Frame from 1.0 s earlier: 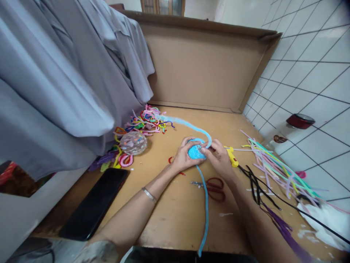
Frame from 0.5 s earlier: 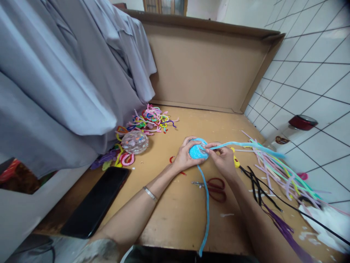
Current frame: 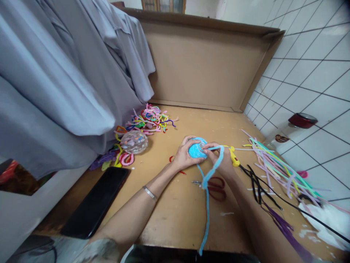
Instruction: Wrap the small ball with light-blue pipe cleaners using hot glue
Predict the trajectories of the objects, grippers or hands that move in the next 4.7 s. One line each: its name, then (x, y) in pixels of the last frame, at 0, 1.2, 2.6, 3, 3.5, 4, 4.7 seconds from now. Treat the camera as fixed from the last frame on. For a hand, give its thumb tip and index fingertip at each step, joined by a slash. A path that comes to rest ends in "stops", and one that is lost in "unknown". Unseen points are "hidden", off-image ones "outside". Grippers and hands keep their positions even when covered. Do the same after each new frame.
light-blue pipe cleaner: (219, 160) (193, 180) (200, 183) (206, 180) (205, 181) (233, 171) (240, 170)
left hand: (204, 160)/(201, 143) (194, 144)/(196, 143) (194, 146)/(196, 142) (193, 145)/(196, 142) (195, 146)/(197, 141) (193, 146)/(194, 140) (192, 146)/(195, 141)
right hand: (204, 149)/(203, 150) (200, 153)/(196, 155) (200, 154)/(196, 155) (200, 153)/(197, 154) (199, 153)/(196, 155) (200, 152)/(201, 152) (198, 153)/(198, 145)

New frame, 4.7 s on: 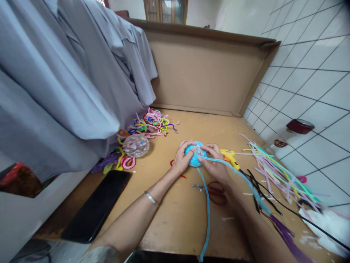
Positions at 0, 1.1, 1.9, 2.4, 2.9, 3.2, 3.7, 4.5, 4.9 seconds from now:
light-blue pipe cleaner: (241, 174) (216, 198) (231, 195) (228, 195) (244, 165) (238, 167) (235, 163) (236, 159) (234, 176)
left hand: (193, 150)/(196, 145) (196, 151)/(194, 144) (196, 152)/(195, 145) (195, 151)/(195, 148) (195, 150)/(194, 148) (195, 150)/(194, 148) (196, 151)/(197, 147) (203, 164)/(201, 148) (201, 161)/(199, 146)
right hand: (199, 157)/(199, 149) (196, 159)/(197, 145) (196, 161)/(198, 146) (196, 160)/(199, 149) (202, 155)/(203, 157) (201, 156)/(202, 158) (202, 155)/(203, 158) (203, 154)/(204, 156) (202, 155)/(202, 152)

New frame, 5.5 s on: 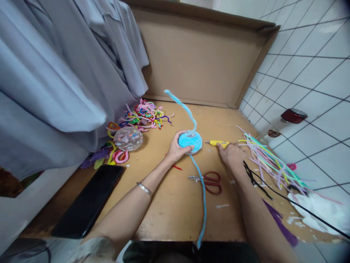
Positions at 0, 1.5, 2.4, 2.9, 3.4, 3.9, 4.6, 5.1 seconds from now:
light-blue pipe cleaner: (185, 107) (197, 99) (204, 97) (206, 97) (205, 99) (200, 101) (198, 103) (194, 104)
yellow hot glue gun: (222, 145) (215, 133) (216, 132) (216, 132) (216, 132) (217, 132) (221, 137) (219, 143)
left hand: (193, 147)/(186, 133) (198, 151)/(193, 135) stops
right hand: (219, 144)/(226, 146) (213, 139)/(220, 134) (214, 140)/(220, 135) (215, 139)/(220, 135) (215, 140)/(221, 136) (216, 140)/(221, 135) (220, 142)/(227, 139) (215, 142)/(222, 135)

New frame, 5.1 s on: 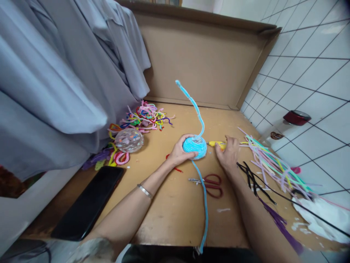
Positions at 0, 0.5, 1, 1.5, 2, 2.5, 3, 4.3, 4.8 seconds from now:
light-blue pipe cleaner: (195, 106) (223, 126) (216, 141) (216, 143) (215, 146) stops
left hand: (197, 154)/(193, 137) (196, 153)/(193, 137) (197, 155)/(195, 138) (190, 146)/(194, 139) (190, 145)/(193, 140) (189, 145)/(193, 140) (190, 146)/(193, 141) (191, 141)/(195, 139) (192, 141)/(195, 140)
right hand: (217, 144)/(224, 137) (201, 137)/(199, 139) (199, 144)/(200, 146) (198, 145)/(198, 148) stops

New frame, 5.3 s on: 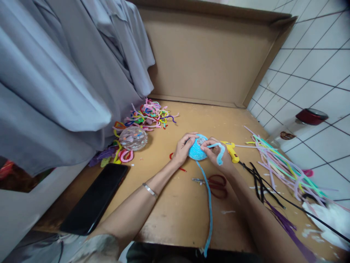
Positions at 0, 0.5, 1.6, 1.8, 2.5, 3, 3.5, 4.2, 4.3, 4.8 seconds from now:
light-blue pipe cleaner: (221, 146) (222, 146) (232, 139) (233, 140) (230, 143) (233, 140) (245, 137) (219, 107) (224, 118) (222, 114)
left hand: (195, 138)/(198, 139) (195, 141)/(198, 139) (194, 142)/(198, 139) (194, 140)/(199, 139) (196, 144)/(198, 139) (201, 149)/(200, 140) (206, 158)/(201, 138) (206, 159)/(205, 141) (206, 159)/(205, 141) (205, 156)/(200, 137)
right hand: (201, 147)/(202, 150) (201, 147)/(202, 150) (200, 146)/(204, 147) (200, 145)/(204, 147) (202, 146)/(204, 144) (202, 145)/(205, 143) (204, 147)/(207, 145) (203, 140)/(206, 144) (202, 139)/(206, 143) (226, 133)/(224, 137)

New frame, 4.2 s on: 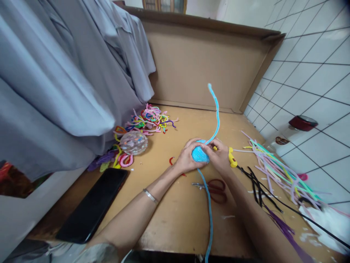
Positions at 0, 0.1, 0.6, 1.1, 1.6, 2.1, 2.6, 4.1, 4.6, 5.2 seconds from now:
light-blue pipe cleaner: (218, 113) (222, 124) (220, 120) (195, 116) (199, 117) (207, 116) (213, 115) stops
yellow hot glue gun: (231, 155) (231, 155) (231, 155) (226, 150) (229, 137) (221, 138) (220, 139) (222, 138) stops
left hand: (205, 163)/(204, 145) (205, 163)/(204, 145) (204, 160)/(199, 142) (201, 156)/(194, 139) (203, 157)/(196, 140) (204, 159)/(198, 140) (203, 160)/(198, 140) (204, 162)/(200, 142) stops
right hand: (203, 144)/(205, 148) (201, 144)/(205, 147) (225, 138)/(222, 142) (222, 153)/(230, 156) (224, 142)/(232, 140) (220, 144)/(225, 143) (220, 145)/(224, 144) (222, 145)/(226, 144) stops

